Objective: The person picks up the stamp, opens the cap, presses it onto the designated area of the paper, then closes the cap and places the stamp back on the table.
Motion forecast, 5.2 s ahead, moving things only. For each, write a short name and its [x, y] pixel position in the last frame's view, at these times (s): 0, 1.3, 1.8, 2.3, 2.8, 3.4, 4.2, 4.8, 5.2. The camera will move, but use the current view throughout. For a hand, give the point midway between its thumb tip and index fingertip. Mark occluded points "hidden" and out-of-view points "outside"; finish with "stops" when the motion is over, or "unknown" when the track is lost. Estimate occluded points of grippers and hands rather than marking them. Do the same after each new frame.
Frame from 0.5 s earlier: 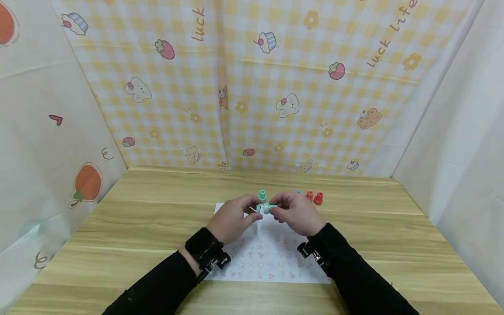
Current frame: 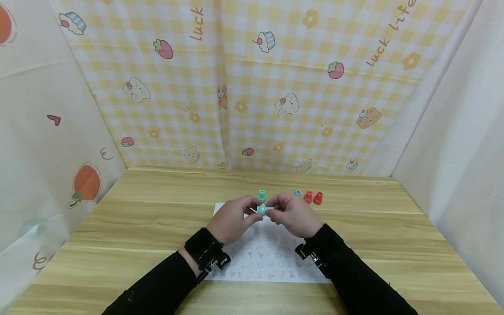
green stamp: [267, 209] [267, 212] [264, 210] [277, 198] [274, 194] stops
green stamp cap: [259, 210] [259, 213] [258, 210] [275, 200] [274, 197] [272, 200] stops
left hand: [260, 213] [261, 218] [260, 210] [244, 204] [241, 206] [242, 208] stops
right hand: [263, 213] [261, 216] [262, 211] [275, 198] [273, 192] [270, 193] [271, 191] [292, 190] [294, 192]

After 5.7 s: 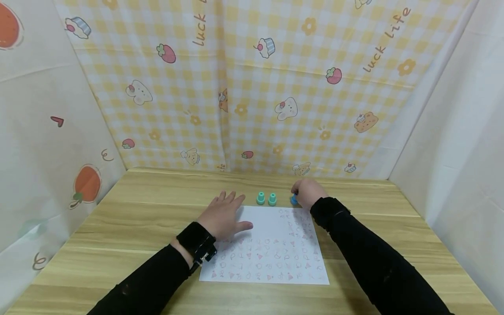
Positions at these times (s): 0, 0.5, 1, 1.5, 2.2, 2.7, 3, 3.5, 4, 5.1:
blue stamp: [295, 199] [290, 194] [278, 204] [268, 212] [263, 211] [266, 211] [267, 210] [266, 211] [265, 212] [271, 208]
blue stamp cap: [294, 202] [289, 198] [275, 206] [264, 214] [258, 212] [260, 213] [260, 211] [260, 211] [259, 213] [255, 208]
right hand: [291, 197] [288, 192] [278, 202] [267, 212] [262, 212] [259, 211] [258, 211] [257, 212] [257, 213] [269, 207]

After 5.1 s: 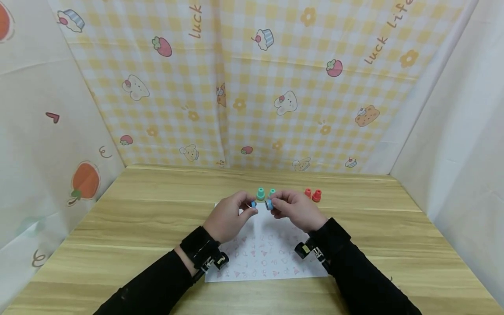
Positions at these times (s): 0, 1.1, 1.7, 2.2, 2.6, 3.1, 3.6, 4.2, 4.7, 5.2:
blue stamp: [270, 205] [285, 212] [284, 214] [284, 216] [283, 216] [283, 216] [286, 200] [270, 206] [266, 209] [266, 210]
right hand: [268, 203] [281, 212] [280, 215] [280, 215] [280, 215] [279, 216] [282, 200] [269, 209] [266, 212] [264, 213]

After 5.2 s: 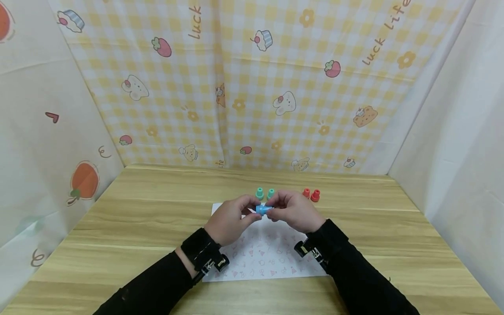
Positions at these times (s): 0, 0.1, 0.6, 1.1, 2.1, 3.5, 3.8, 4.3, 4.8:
blue stamp: [265, 209] [265, 210] [265, 212] [264, 211] [284, 188] [280, 195] stops
blue stamp cap: [258, 210] [258, 210] [258, 212] [258, 211] [283, 192] [280, 199] stops
left hand: [259, 213] [259, 214] [259, 217] [258, 216] [244, 206] unknown
right hand: [263, 212] [263, 213] [263, 215] [262, 214] [282, 186] [278, 190] [278, 190] [290, 183] [302, 190]

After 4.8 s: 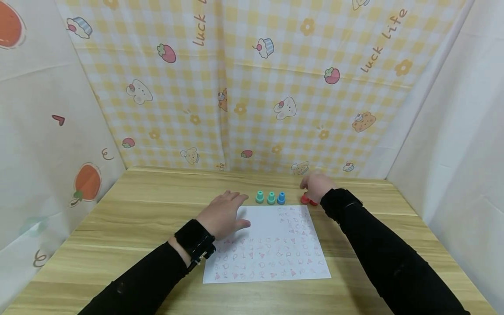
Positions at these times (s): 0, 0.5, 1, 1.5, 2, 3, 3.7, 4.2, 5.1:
red stamp: [305, 199] [305, 199] [303, 199] [303, 195] [299, 188] [283, 197] [274, 206] [272, 209] [271, 212]
red stamp cap: [305, 202] [305, 202] [303, 202] [302, 198] [296, 191] [279, 196] [270, 206] [267, 209] [265, 212]
right hand: [302, 193] [303, 195] [302, 195] [301, 193] [296, 188] [281, 198] [272, 208] [265, 211] [261, 217]

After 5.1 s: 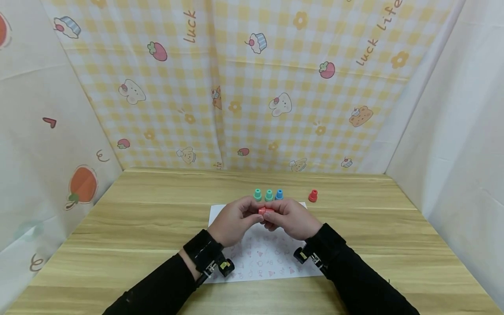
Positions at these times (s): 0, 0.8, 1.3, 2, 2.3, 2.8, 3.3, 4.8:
red stamp: [267, 211] [267, 211] [267, 211] [266, 212] [266, 213] [267, 210] [269, 209] [278, 217]
right hand: [257, 215] [257, 217] [257, 216] [257, 216] [257, 215] [261, 213] [266, 209] [274, 220]

